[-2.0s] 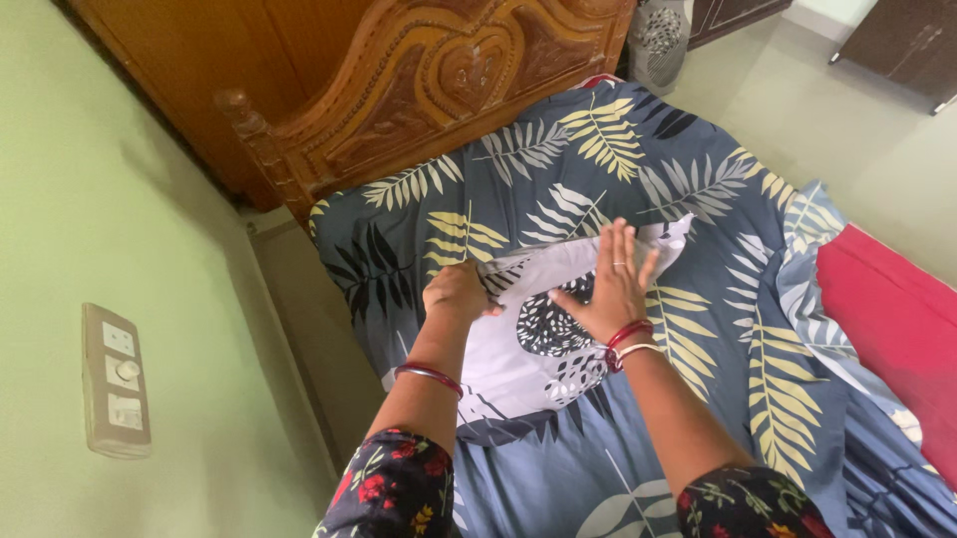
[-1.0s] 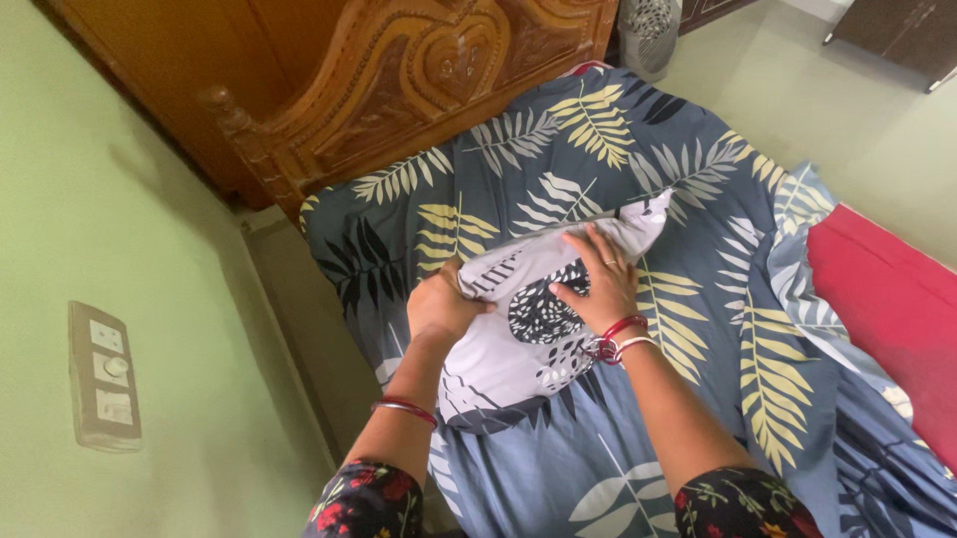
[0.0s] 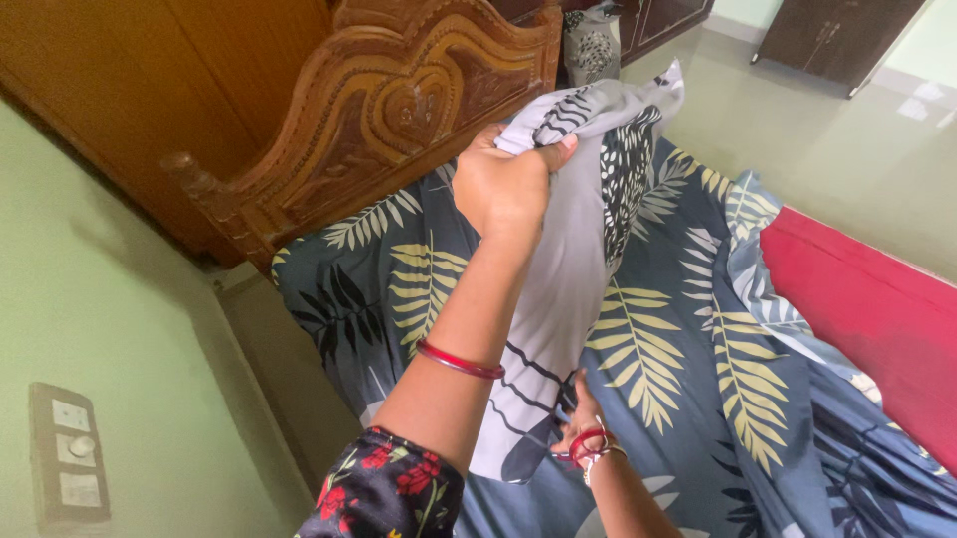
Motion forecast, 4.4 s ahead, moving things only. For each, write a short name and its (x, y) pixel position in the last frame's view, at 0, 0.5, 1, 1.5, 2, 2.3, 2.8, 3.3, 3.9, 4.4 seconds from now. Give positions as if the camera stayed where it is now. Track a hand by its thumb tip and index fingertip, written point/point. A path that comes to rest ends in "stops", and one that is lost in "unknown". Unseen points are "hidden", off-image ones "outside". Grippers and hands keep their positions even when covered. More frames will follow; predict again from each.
grey and black patterned pillow: (561, 276) (541, 297) (531, 345) (601, 339) (593, 374) (587, 403) (599, 428) (605, 435) (604, 426) (606, 417)
left hand: (572, 143)/(525, 137) (485, 163)/(446, 165) (393, 314)/(378, 340) (538, 399)/(512, 410) (529, 246)/(466, 225) (530, 296)/(471, 282) (588, 366)/(580, 333) (599, 378)/(580, 351) (607, 365)/(587, 347) (590, 327)/(561, 329)
right hand: (586, 368)/(571, 396) (635, 396)/(605, 400) (677, 321)/(699, 349) (629, 210)/(650, 212) (613, 298)/(630, 290) (615, 329)/(632, 321) (651, 343)/(641, 352) (667, 367)/(671, 361) (697, 345)/(709, 317) (741, 328)/(747, 311)

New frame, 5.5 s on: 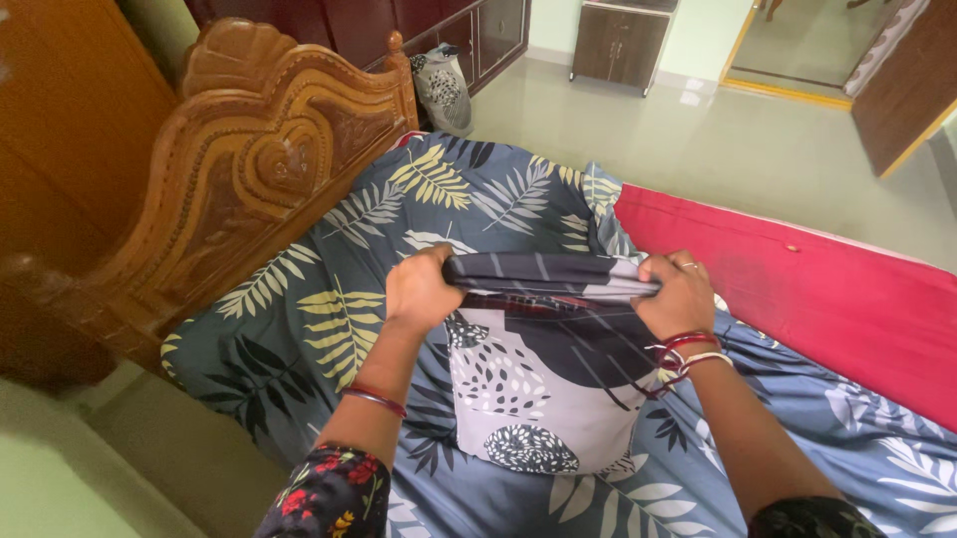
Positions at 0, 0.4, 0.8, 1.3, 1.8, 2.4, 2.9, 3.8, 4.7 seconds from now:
grey and black patterned pillow: (550, 366) (553, 377) (543, 387) (540, 389) (542, 393) (553, 394) stops
left hand: (459, 286)/(454, 256) (505, 327)/(484, 290) (501, 314)/(481, 319) (527, 378)/(521, 300) (520, 382)/(511, 324) (522, 386)/(508, 337) stops
right hand: (640, 301)/(643, 279) (640, 268)/(661, 264) (561, 353)/(559, 286) (556, 398)/(549, 322) (592, 377)/(575, 325) (621, 345)/(608, 310) (643, 335)/(665, 348) (647, 334)/(663, 341) (647, 340)/(658, 339)

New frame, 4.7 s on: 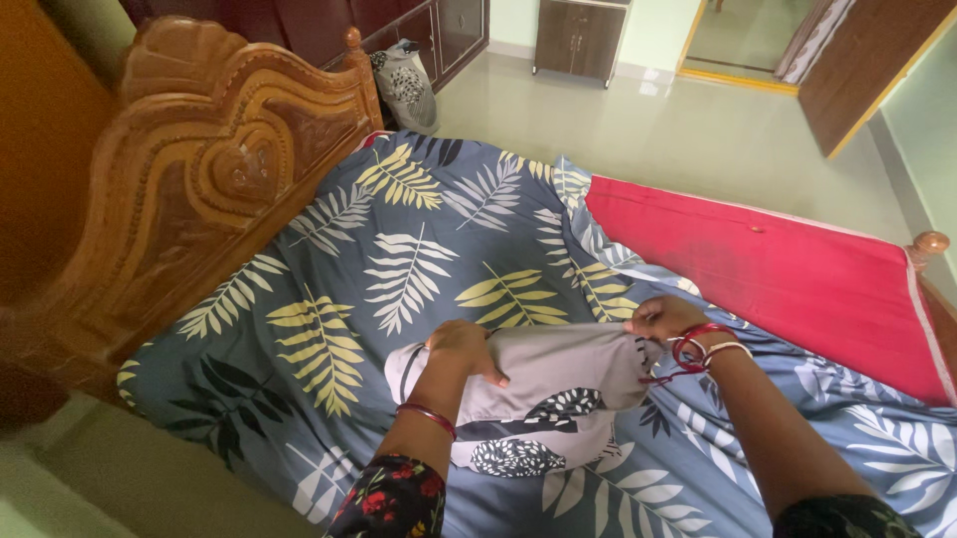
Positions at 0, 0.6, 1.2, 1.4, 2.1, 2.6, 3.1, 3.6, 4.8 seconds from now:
grey and black patterned pillow: (535, 396) (534, 398) (545, 401) (554, 401) (583, 415) (602, 427) (594, 418) (597, 414) (674, 416)
left hand: (500, 389)/(486, 336) (519, 412)/(488, 338) (523, 414)/(498, 345) (532, 416)/(506, 346) (565, 418)/(537, 369) (582, 426)/(549, 375) (587, 415)/(559, 365) (589, 396)/(560, 356) (685, 393)/(662, 340)
right hand: (627, 330)/(638, 328) (570, 409)/(555, 324) (578, 405)/(575, 335) (588, 409)/(582, 340) (614, 431)/(606, 345) (595, 445)/(587, 352) (598, 423)/(593, 341) (601, 412)/(600, 345) (661, 417)/(672, 333)

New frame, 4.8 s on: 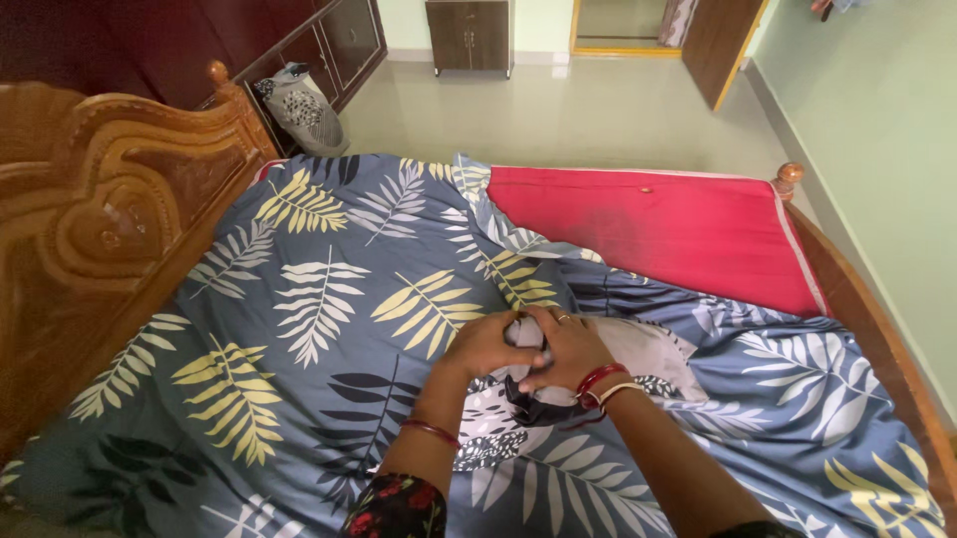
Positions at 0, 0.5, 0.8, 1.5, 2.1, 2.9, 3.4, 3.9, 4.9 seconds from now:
grey and black patterned pillow: (538, 389) (593, 401) (622, 412) (606, 403) (579, 406) (621, 434) (755, 468) (843, 494) (853, 478)
left hand: (540, 365)/(523, 319) (584, 403)/(579, 336) (620, 405)/(614, 353) (608, 398)/(599, 340) (606, 392)/(594, 340) (666, 431)/(650, 379) (788, 440)/(770, 386) (879, 472)/(854, 408) (884, 465)/(854, 422)
right hand: (525, 392)/(526, 311) (600, 383)/(602, 330) (636, 393)/(639, 341) (603, 388)/(601, 331) (605, 386)/(598, 333) (671, 414)/(665, 377) (788, 430)/(786, 390) (884, 457)/(868, 410) (908, 453)/(894, 412)

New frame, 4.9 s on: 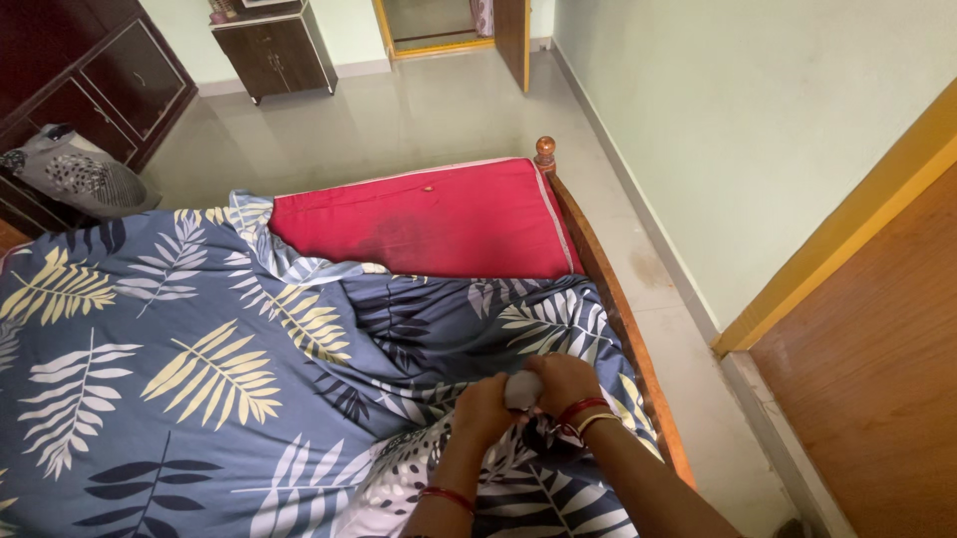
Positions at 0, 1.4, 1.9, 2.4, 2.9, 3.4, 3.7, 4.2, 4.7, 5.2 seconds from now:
grey and black patterned pillow: (501, 441) (663, 321) (747, 279) (845, 261) (851, 258) (805, 232) (774, 202) (751, 142) (728, 84) (706, 60)
left hand: (527, 420)/(508, 386) (644, 270)/(614, 255) (735, 238)/(708, 220) (799, 227)/(769, 216) (810, 219)/(779, 210) (763, 202)/(736, 197) (736, 169)/(712, 164) (720, 151)/(675, 114) (703, 88)/(670, 93) (684, 55)/(651, 58)
right hand: (538, 404)/(527, 370) (661, 261)/(665, 194) (777, 218)/(773, 171) (817, 205)/(822, 160) (829, 198)/(836, 160) (791, 178)/(803, 147) (752, 149)/(772, 127) (724, 95)/(749, 72) (711, 27)/(723, 17) (688, 3)/outside

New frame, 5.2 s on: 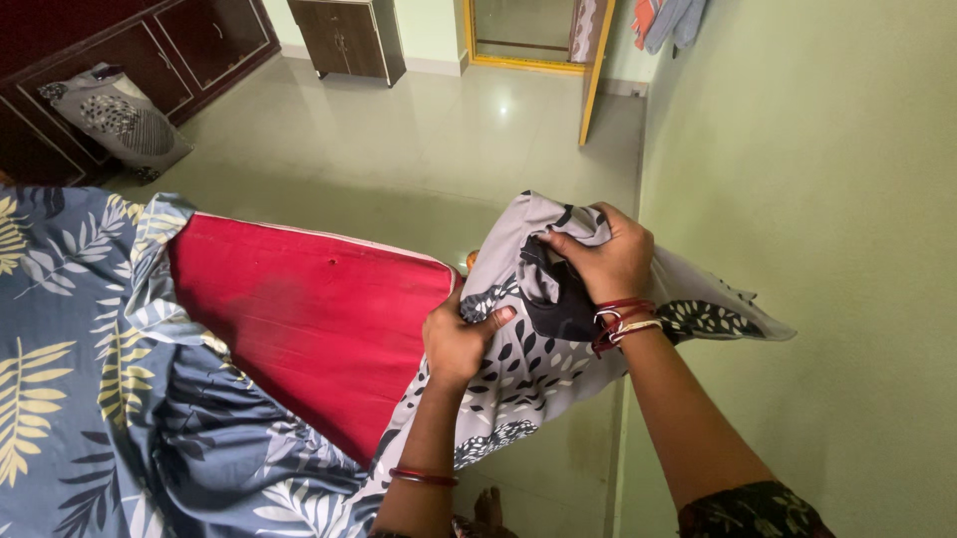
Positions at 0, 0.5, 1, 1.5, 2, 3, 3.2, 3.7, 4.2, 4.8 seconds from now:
grey and black patterned pillow: (550, 332) (532, 224) (536, 149) (562, 90) (547, 82) (485, 52) (479, 50) (445, 54) (386, 49) (349, 48)
left hand: (515, 310)/(482, 283) (506, 214)/(482, 199) (513, 141)/(487, 134) (536, 90)/(511, 89) (523, 83)/(500, 81) (468, 57)/(446, 62) (462, 60)/(441, 68) (428, 61)/(407, 71) (373, 55)/(349, 65) (327, 53)/(305, 57)
right hand: (543, 231)/(575, 222) (523, 147)/(551, 140) (528, 76)/(551, 72) (544, 29)/(563, 16) (531, 25)/(546, 16) (466, 7)/(476, 3) (459, 6)/outside (420, 13)/(428, 9) (362, 10)/(367, 1) (326, 13)/outside

